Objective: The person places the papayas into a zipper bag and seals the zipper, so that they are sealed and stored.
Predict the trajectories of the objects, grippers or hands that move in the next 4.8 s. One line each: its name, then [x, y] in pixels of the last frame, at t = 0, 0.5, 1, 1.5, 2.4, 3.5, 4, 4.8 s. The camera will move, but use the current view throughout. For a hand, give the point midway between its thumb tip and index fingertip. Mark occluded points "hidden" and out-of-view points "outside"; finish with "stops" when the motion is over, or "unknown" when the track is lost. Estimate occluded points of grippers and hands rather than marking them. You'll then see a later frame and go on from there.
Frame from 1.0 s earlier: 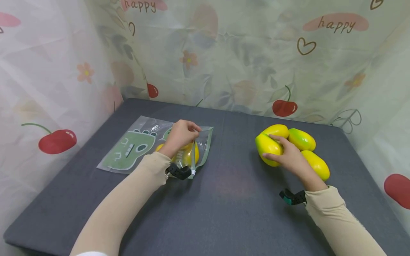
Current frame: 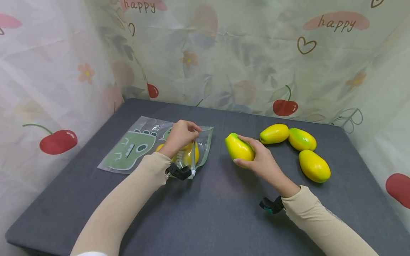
yellow papaya with green tip: [240, 149] [223, 155] [214, 159] [211, 157] [205, 156] [193, 156] [187, 155] [186, 154]
right hand: [235, 147] [219, 154] [212, 158] [211, 155] [206, 153] [202, 153] stops

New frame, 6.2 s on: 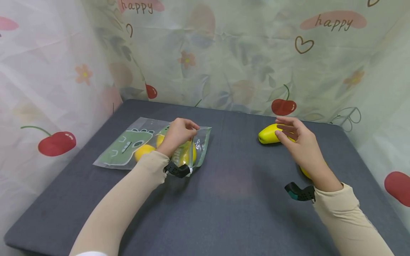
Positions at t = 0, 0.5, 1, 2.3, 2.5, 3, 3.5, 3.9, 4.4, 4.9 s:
yellow papaya: [306, 171] [306, 171] [306, 171] [311, 165] [311, 165] [310, 165] [309, 163] [307, 158] [296, 152] [282, 150]
right hand: [273, 125] [293, 125] [306, 131] [308, 156] [309, 157] [308, 159] [308, 155] [305, 151] [295, 147] [282, 145]

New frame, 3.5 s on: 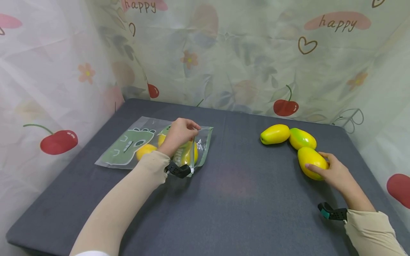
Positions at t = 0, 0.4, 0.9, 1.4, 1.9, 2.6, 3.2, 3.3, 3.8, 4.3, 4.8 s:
yellow papaya: [313, 164] [310, 159] [300, 153] [286, 150] [268, 149] [238, 158] [216, 164] [215, 165] [212, 165] [210, 162] [205, 158]
right hand: [310, 157] [308, 152] [298, 148] [284, 146] [267, 146] [235, 156] [215, 162] [213, 162] [211, 164] [209, 161] [207, 156]

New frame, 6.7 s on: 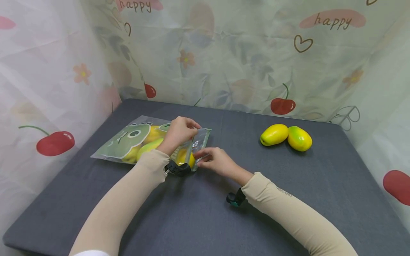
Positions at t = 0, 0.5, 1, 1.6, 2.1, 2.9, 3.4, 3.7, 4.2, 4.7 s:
right hand: [196, 159] [194, 161] [194, 161] [212, 144] [238, 130] [276, 125] [296, 122] [300, 125] [300, 130] [297, 133]

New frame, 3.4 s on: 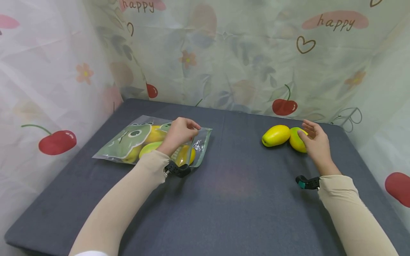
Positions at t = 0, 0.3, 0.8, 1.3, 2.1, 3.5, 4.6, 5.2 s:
yellow papaya with green patch: [300, 140] [300, 140] [300, 140] [299, 139] [302, 139] [302, 131] [266, 131] [239, 145]
right hand: [298, 124] [302, 126] [302, 131] [299, 134] [302, 135] [302, 127] [266, 129] [239, 143]

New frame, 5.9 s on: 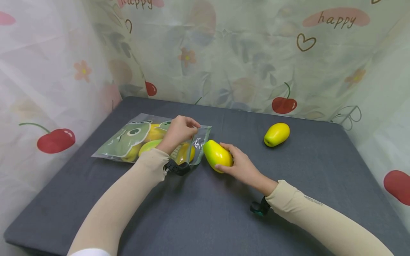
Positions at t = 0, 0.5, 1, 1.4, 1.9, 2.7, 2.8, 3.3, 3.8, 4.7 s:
yellow papaya with green patch: [218, 156] [211, 159] [205, 159] [204, 156] [200, 154] [191, 154] [190, 154] [186, 155] stops
right hand: [217, 153] [210, 156] [206, 155] [207, 153] [204, 149] [200, 150] [199, 151] [195, 154] [194, 156] [198, 154]

